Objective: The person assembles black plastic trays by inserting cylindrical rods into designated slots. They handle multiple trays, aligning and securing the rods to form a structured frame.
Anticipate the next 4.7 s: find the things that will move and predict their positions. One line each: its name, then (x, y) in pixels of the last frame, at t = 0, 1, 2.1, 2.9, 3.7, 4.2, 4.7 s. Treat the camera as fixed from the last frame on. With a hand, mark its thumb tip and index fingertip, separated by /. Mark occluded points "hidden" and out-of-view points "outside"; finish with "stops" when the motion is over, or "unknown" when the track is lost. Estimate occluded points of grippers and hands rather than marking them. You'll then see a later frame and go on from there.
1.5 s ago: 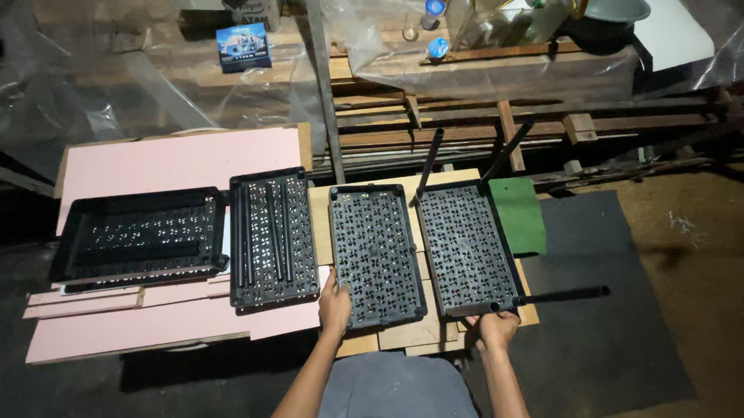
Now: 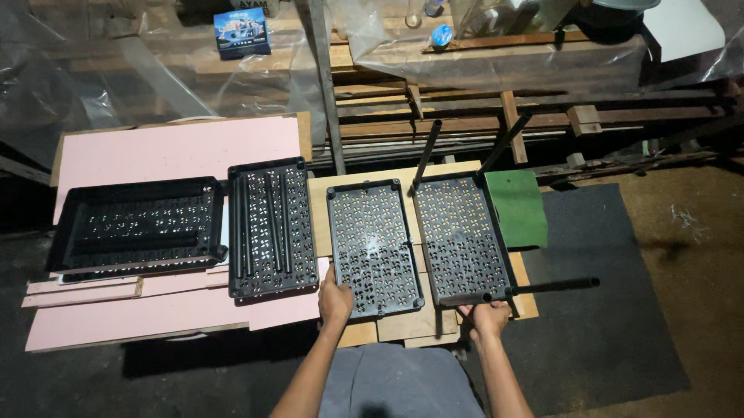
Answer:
black plastic rod: (465, 301) (452, 303) (449, 304) (441, 240) (370, 256) stops
left hand: (342, 286)/(330, 264) (423, 289)/(420, 257) (431, 294)/(429, 255) (419, 281)/(409, 254) (377, 262)/(367, 256) (384, 261)/(367, 251) (435, 296)/(423, 249)
right hand: (479, 296)/(488, 295) (448, 312)/(458, 294) (452, 307)/(442, 300) (442, 285)/(447, 266) (421, 296)/(419, 286) (468, 302)/(471, 301) (509, 293)/(529, 291)

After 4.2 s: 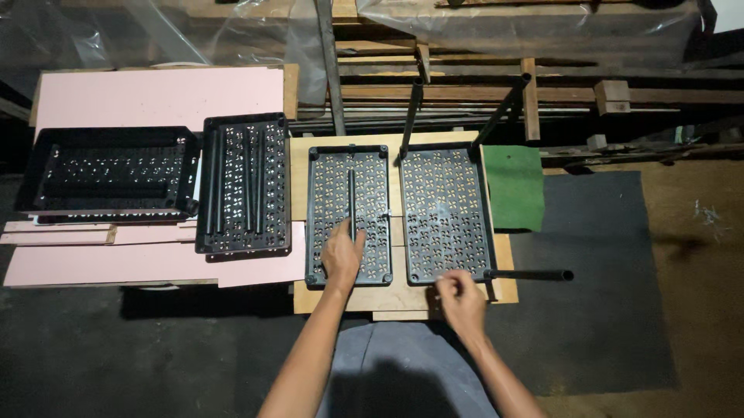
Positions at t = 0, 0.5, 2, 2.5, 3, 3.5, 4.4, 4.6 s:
black plastic rod: (530, 275) (526, 275) (485, 213) (364, 213) (368, 216) (359, 214) stops
left hand: (362, 231)/(347, 219) (410, 271)/(403, 222) (412, 270)/(403, 224) (323, 232)/(314, 219) (307, 223)/(303, 213) (327, 226)/(324, 214) (412, 246)/(407, 195) (410, 248)/(407, 198)
right hand: (443, 280)/(446, 280) (488, 275)/(509, 275) (465, 263)/(477, 250) (368, 253)/(375, 230) (378, 251)/(380, 231) (385, 224)/(395, 215) (403, 148)/(412, 128) (405, 146)/(412, 129)

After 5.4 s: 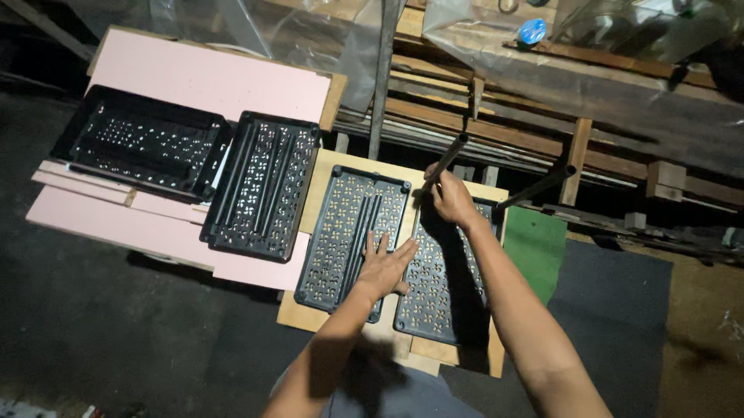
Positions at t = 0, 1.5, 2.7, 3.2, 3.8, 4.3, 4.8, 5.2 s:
black plastic rod: (443, 164) (390, 245) (385, 242) stops
left hand: (406, 293)/(416, 242) (316, 275)/(319, 253) (409, 296)/(414, 243) (407, 301)/(416, 246) stops
right hand: (433, 185)/(429, 172) (384, 278)/(396, 269) (499, 211)/(521, 196) (496, 197)/(512, 197) (500, 199)/(508, 192) (499, 200)/(516, 198) (503, 201)/(513, 195) (511, 204)/(511, 192)

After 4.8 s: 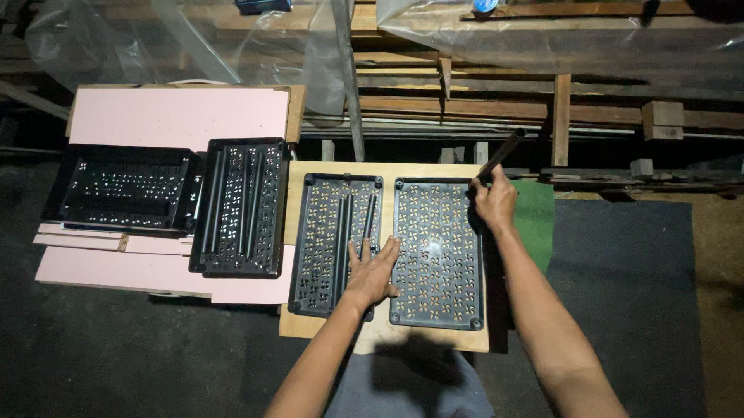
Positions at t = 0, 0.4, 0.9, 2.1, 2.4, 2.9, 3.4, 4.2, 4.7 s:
black plastic rod: (499, 156) (497, 159) (498, 158) (500, 156) (500, 154) (508, 167) (450, 222) (315, 256) (320, 253)
left hand: (395, 296)/(396, 239) (394, 294)/(397, 239) (395, 294)/(397, 238) (394, 294)/(397, 239) (394, 295)/(397, 239) (393, 294)/(397, 237) (393, 294)/(394, 237) (326, 264)/(321, 252) (330, 263)/(323, 252)
right hand: (477, 179)/(486, 171) (486, 181)/(483, 168) (472, 183)/(485, 169) (473, 180)/(490, 172) (477, 178)/(485, 167) (468, 197)/(477, 181) (429, 260)/(451, 241) (335, 294)/(347, 274) (370, 314)/(378, 303)

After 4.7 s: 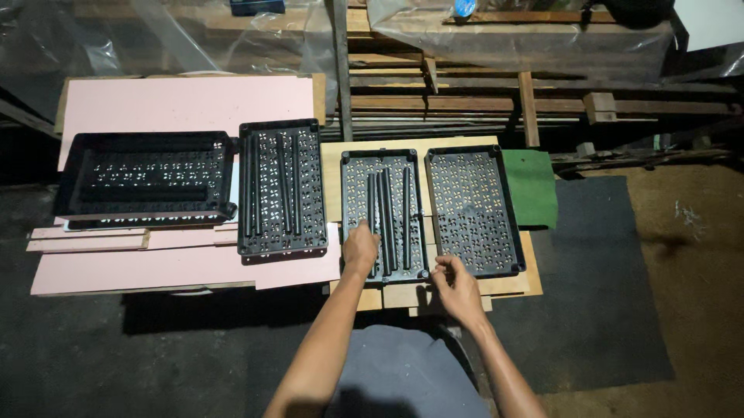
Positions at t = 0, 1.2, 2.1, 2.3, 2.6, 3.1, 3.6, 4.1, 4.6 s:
black plastic rod: (372, 224) (396, 221) stops
black perforated tray: (282, 189) (282, 189) (282, 189) (295, 186) stops
bunch of black plastic rods: (278, 185) (278, 185) (278, 185) (278, 185) (278, 185) (284, 181) (287, 181) (288, 181) (299, 179)
left hand: (377, 235)/(367, 227) (399, 231)/(380, 214) (281, 221)/(270, 217) (269, 229)/(254, 219) (283, 240)/(256, 218) (280, 234)/(261, 217) (281, 234)/(267, 218) (282, 228)/(275, 213) (290, 230)/(284, 216)
right hand: (436, 269)/(440, 260) (453, 259)/(450, 255) (369, 248)/(370, 240) (328, 242)/(335, 227) (320, 232)/(334, 206) (321, 229)/(332, 213) (318, 228)/(330, 217) (310, 230)/(320, 216) (316, 233)/(323, 219)

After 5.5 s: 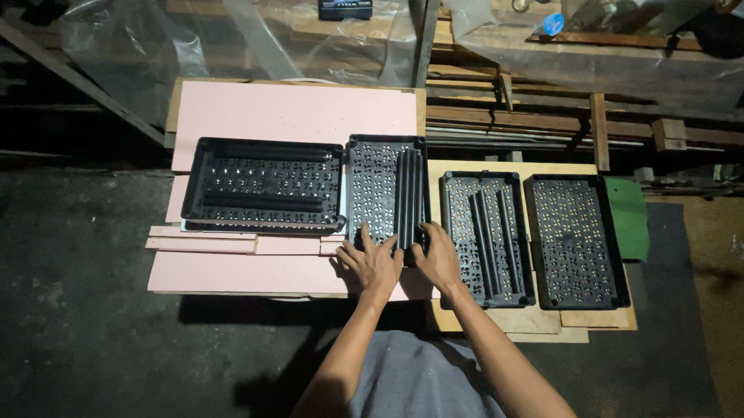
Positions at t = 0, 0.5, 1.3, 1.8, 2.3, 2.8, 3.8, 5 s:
left hand: (399, 253)/(394, 240) (397, 249)/(388, 230) (472, 255)/(459, 238) (463, 259)/(435, 237) (438, 256)/(431, 243) (447, 257)/(438, 243) (461, 252)/(443, 234) (501, 258)/(475, 239)
right hand: (416, 245)/(426, 223) (422, 247)/(433, 224) (505, 263)/(516, 244) (598, 271)/(623, 251) (595, 269)/(601, 252) (597, 269)/(601, 252) (596, 269)/(599, 253) (591, 269)/(596, 253)

